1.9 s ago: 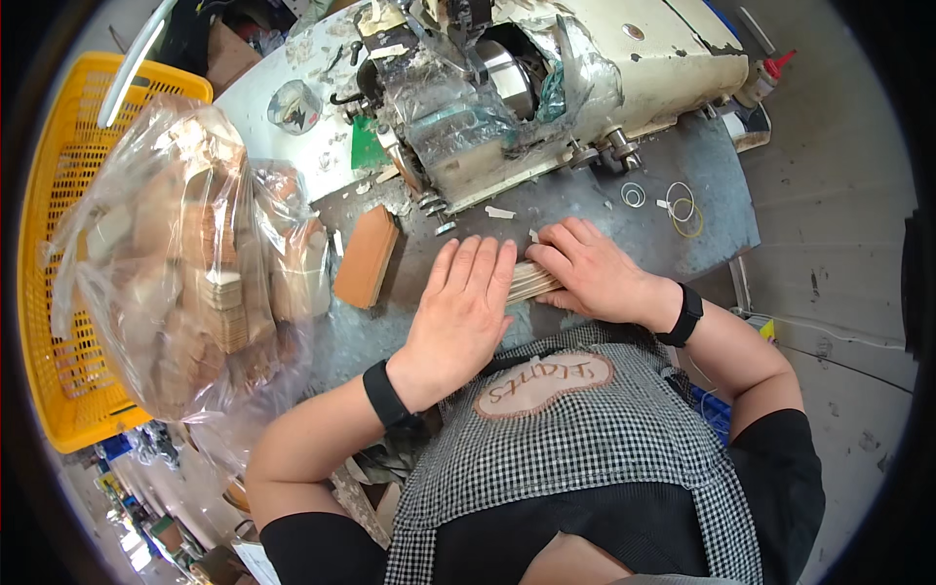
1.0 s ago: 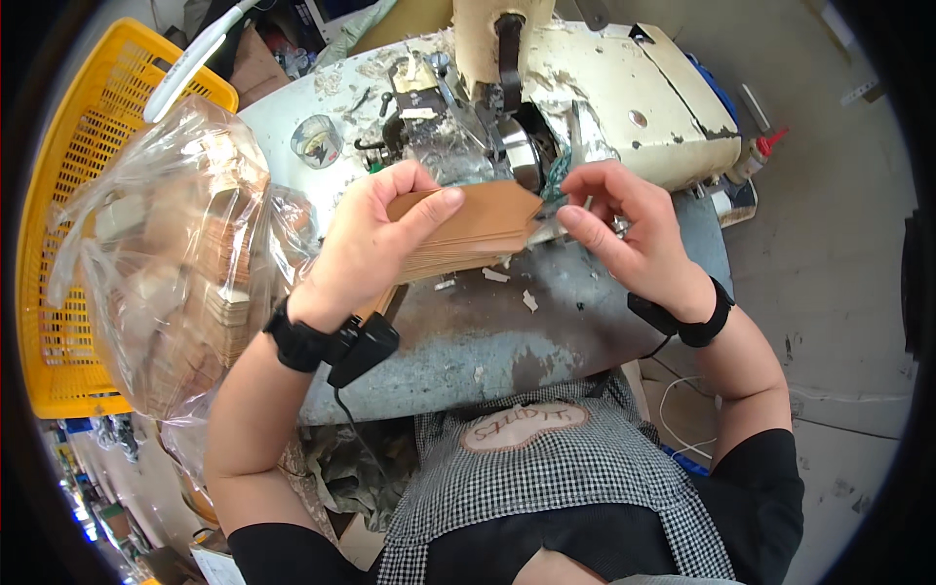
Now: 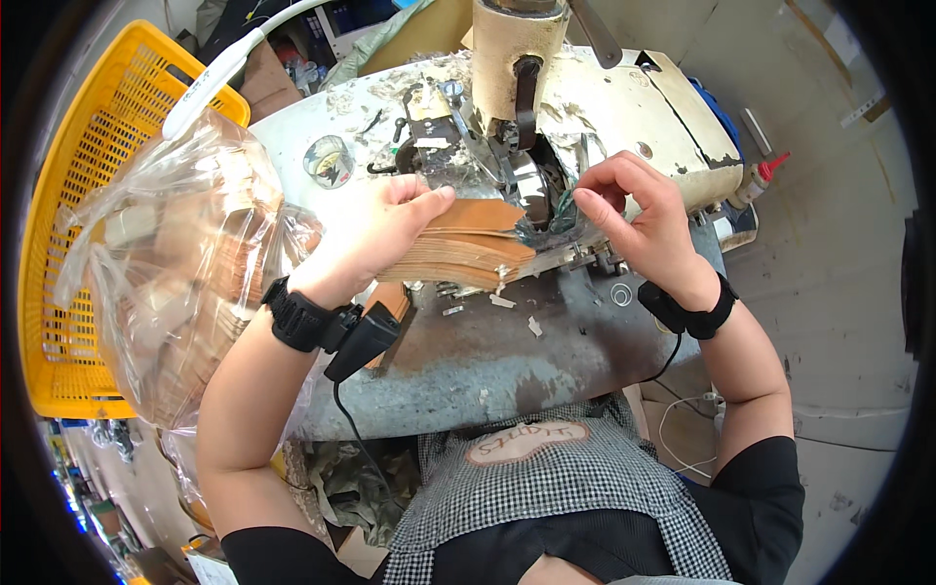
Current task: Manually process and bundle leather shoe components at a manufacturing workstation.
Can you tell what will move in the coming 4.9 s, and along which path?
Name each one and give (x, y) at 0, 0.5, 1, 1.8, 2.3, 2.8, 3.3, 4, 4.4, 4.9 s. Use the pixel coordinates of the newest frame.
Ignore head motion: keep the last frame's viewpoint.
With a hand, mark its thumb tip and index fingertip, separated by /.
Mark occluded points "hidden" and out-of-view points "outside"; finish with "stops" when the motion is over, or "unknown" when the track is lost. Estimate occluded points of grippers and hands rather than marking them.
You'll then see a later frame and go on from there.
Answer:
bunch of skived tan leather pieces: hidden (557, 189) (569, 200) (579, 189) (587, 184) (597, 186) (582, 194) (600, 187) stops
left hand: (445, 196)/(431, 222) (470, 206)/(456, 223) (474, 215)/(459, 222) (462, 211)/(453, 229) (456, 209)/(444, 228) (450, 206)/(438, 221) (462, 209)/(444, 223) (453, 215)/(438, 229) (456, 210)/(444, 227) (460, 201)/(437, 223)
right hand: (580, 199)/(586, 190) (556, 205)/(551, 150) (585, 196)/(573, 181) (548, 208)/(576, 174) (556, 207)/(575, 163) (556, 217)/(575, 163) (552, 221)/(566, 168) (560, 216)/(583, 162) (567, 216)/(586, 159) (565, 219)/(577, 163)

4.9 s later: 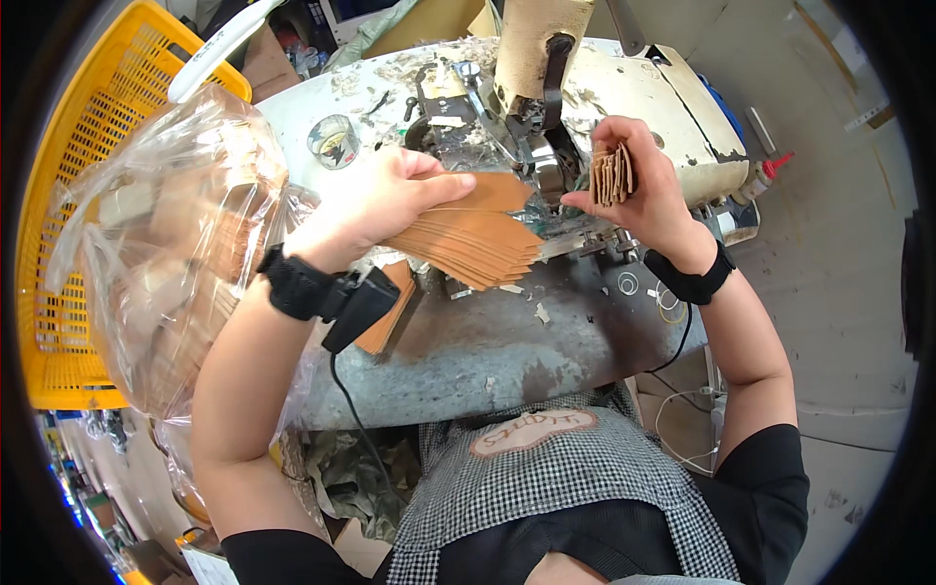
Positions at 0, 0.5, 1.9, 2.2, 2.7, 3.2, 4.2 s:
stack of tan leather pieces: (461, 235) (466, 235) (477, 257) (536, 323) (557, 290) (545, 371) (480, 273)
bunch of skived tan leather pieces: (611, 174) (601, 174) (618, 162) (630, 220) (697, 226) (691, 206) (710, 186)
left hand: (472, 182)/(447, 204) (470, 187)/(446, 202) (487, 217)/(468, 208) (562, 273)/(566, 218) (556, 226)/(571, 234) (571, 313)/(573, 311) (472, 225)/(459, 239)
right hand: (576, 204)/(591, 148) (570, 202)/(586, 147) (617, 176)/(616, 144) (629, 254)/(613, 227) (696, 253)/(641, 174) (701, 181)/(652, 173) (655, 185)/(668, 169)

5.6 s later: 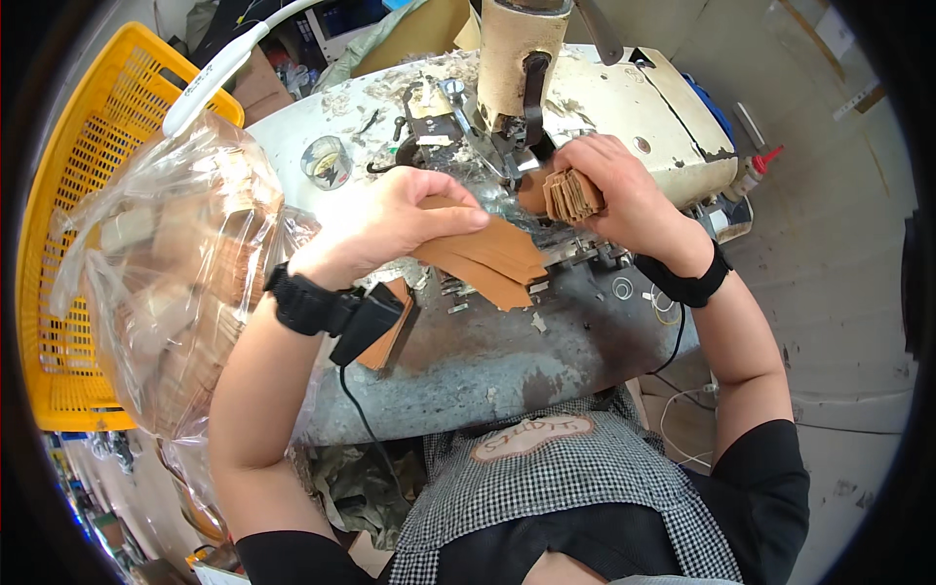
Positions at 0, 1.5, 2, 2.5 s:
stack of tan leather pieces: (480, 256) (467, 235) hidden hidden
bunch of skived tan leather pieces: (572, 196) (582, 184) (599, 190) (505, 331)
left hand: (468, 217)/(453, 225) (466, 213)/(458, 215) (528, 253)/(501, 214) (472, 386)/(479, 330)
right hand: (567, 212)/(564, 164) (580, 207)/(574, 160) (578, 215)/(588, 163) (505, 354)/(510, 281)

